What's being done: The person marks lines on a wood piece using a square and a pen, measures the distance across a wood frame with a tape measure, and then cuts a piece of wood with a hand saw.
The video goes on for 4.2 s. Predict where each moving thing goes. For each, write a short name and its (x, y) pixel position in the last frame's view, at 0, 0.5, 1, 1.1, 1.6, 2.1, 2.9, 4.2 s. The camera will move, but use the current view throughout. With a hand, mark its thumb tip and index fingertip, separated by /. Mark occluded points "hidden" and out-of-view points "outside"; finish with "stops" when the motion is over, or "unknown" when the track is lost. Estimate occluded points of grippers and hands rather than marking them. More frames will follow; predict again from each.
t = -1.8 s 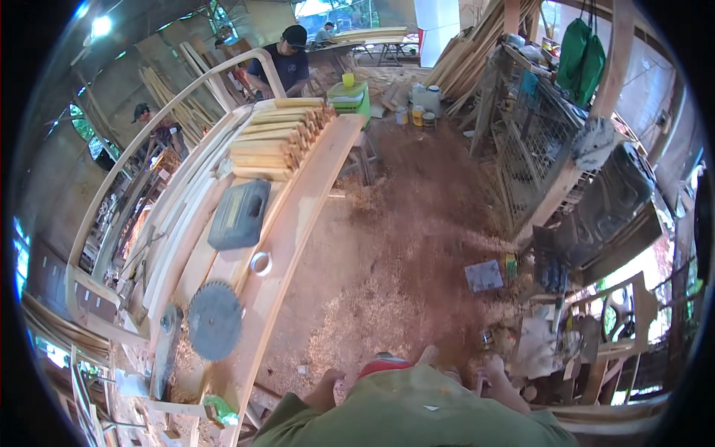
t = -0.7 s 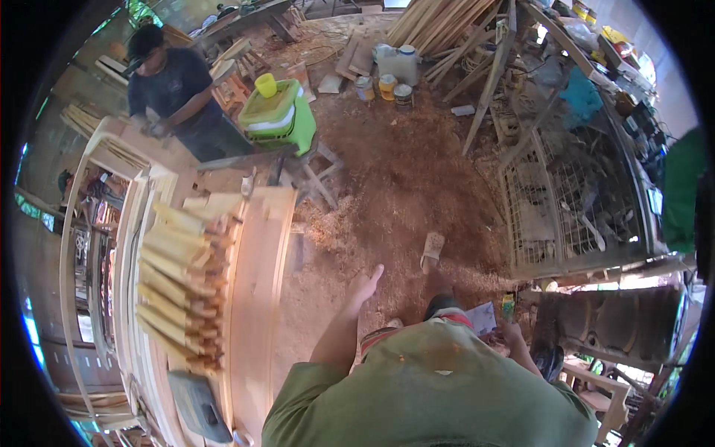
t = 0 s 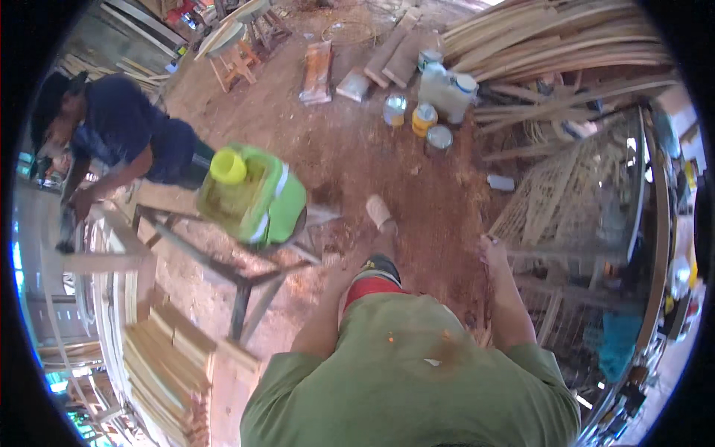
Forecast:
left hand: (354, 265)/(347, 267) (342, 111)/(336, 122) (309, 80)/(308, 88) (308, 70)/(307, 78) (312, 14)/(311, 20) (316, 4)/(314, 8) outside outside
right hand: (483, 237)/(481, 241) (509, 188)/(505, 195) (385, 30)/(387, 29) outside (415, 8)/(417, 14) (409, 14)/(413, 15) outside outside/(308, 0)

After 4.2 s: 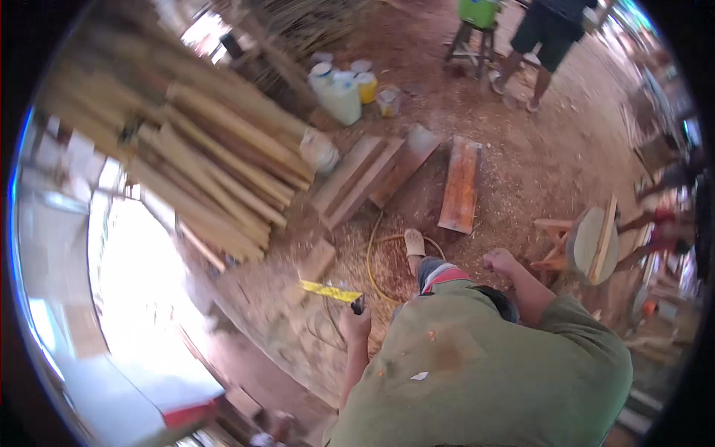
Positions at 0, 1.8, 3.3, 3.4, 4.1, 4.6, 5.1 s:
yellow try square with black handle: (335, 294) hidden hidden outside hidden hidden outside
left hand: (366, 305)/(356, 312) (374, 33)/(375, 37) outside outside outside outside outside
right hand: (482, 255)/(483, 262) outside outside outside outside outside outside

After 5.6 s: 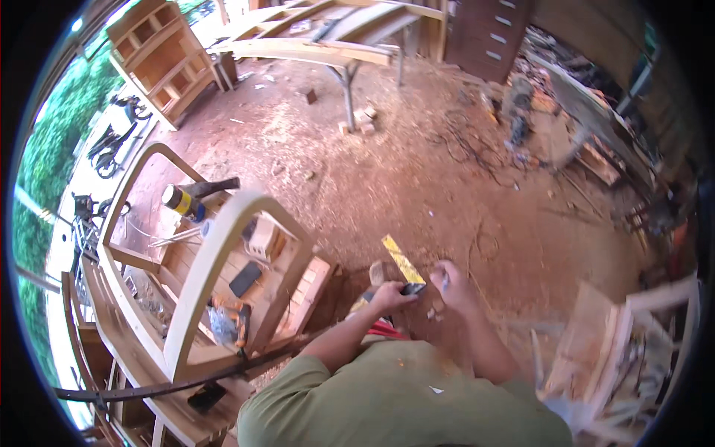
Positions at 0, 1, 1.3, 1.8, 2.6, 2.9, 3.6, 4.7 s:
yellow try square with black handle: (404, 266) (364, 74) (366, 55) (371, 61) stops
light blue ballpoint pen: (446, 280) (387, 90) (375, 67) (367, 74) (384, 52) stops
left hand: (418, 299)/(407, 294) (346, 63)/(345, 65) (357, 47)/(356, 44) (368, 53)/(367, 52) stops
right hand: (433, 276)/(437, 268) (375, 89)/(374, 94) (365, 63)/(362, 67) (360, 69)/(360, 73) (381, 49)/(383, 50) (381, 48)/(382, 50) (382, 48)/(383, 49) (378, 52)/(380, 55)

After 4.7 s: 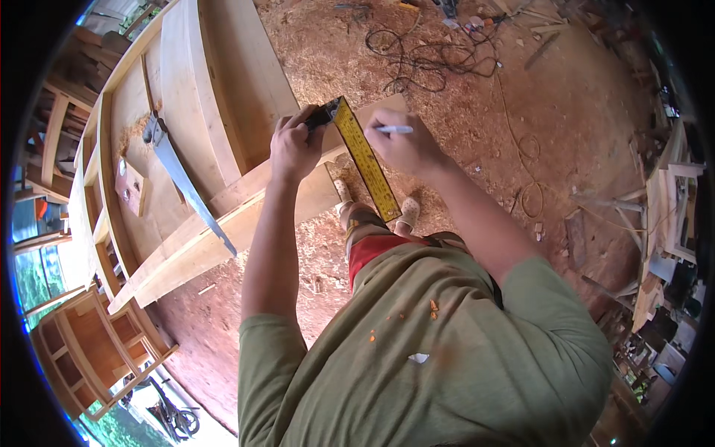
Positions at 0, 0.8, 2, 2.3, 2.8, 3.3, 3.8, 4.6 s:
yellow try square with black handle: (361, 151) (350, 139) stops
light blue ballpoint pen: (392, 130) (427, 195) (379, 153) (377, 152) (373, 147) (372, 145) (380, 150) (378, 140)
left hand: (321, 127)/(314, 126) (322, 147)/(311, 142) (327, 151)/(312, 150) stops
right hand: (370, 129)/(374, 129) (430, 210)/(421, 193) (385, 161)/(379, 163) (382, 159)/(376, 161) (376, 155)/(372, 157) (379, 156)/(369, 156) (385, 158)/(377, 161) (385, 154)/(372, 148)

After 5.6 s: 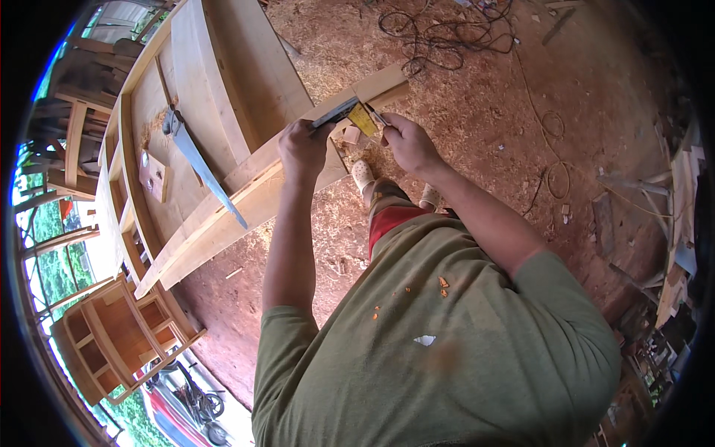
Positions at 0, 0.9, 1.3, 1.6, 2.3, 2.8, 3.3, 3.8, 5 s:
yellow try square with black handle: (357, 115) (357, 113) (360, 118) (391, 87) (464, 26) outside outside outside outside
light blue ballpoint pen: (379, 116) (387, 128) (402, 109) (590, 151) hidden outside outside outside outside
left hand: (331, 126)/(316, 130) (331, 124)/(320, 129) (341, 133)/(331, 143) (402, 171)/(399, 175) (453, 33)/(446, 29) outside outside outside outside
right hand: (387, 127)/(377, 123) (393, 136)/(387, 133) (410, 125)/(398, 124) (572, 159)/(535, 193) unknown

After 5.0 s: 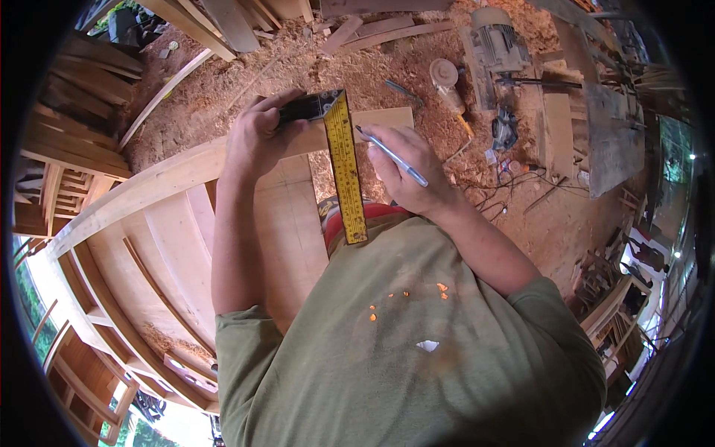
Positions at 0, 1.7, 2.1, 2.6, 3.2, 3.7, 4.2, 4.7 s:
yellow try square with black handle: (343, 156) (345, 157) (345, 157) (346, 157) (346, 155) (242, 62) (332, 128) (334, 133)
light blue ballpoint pen: (392, 156) (391, 150) (393, 171) (371, 89) (414, 173) (468, 75) (385, 104) (392, 83)
left hand: (302, 124)/(300, 101) (304, 123)/(298, 110) (304, 124)/(296, 114) (302, 122)/(297, 111) (304, 120)/(294, 113) (202, 129)/(185, 112) (276, 163)/(294, 137) (276, 163)/(294, 145)
right hand: (374, 151)/(371, 131) (368, 140)/(362, 122) (373, 167)/(370, 157) (358, 112)/(360, 119) (385, 170)/(384, 162) (443, 56)/(425, 55) (369, 103)/(362, 105) (369, 93)/(364, 98)

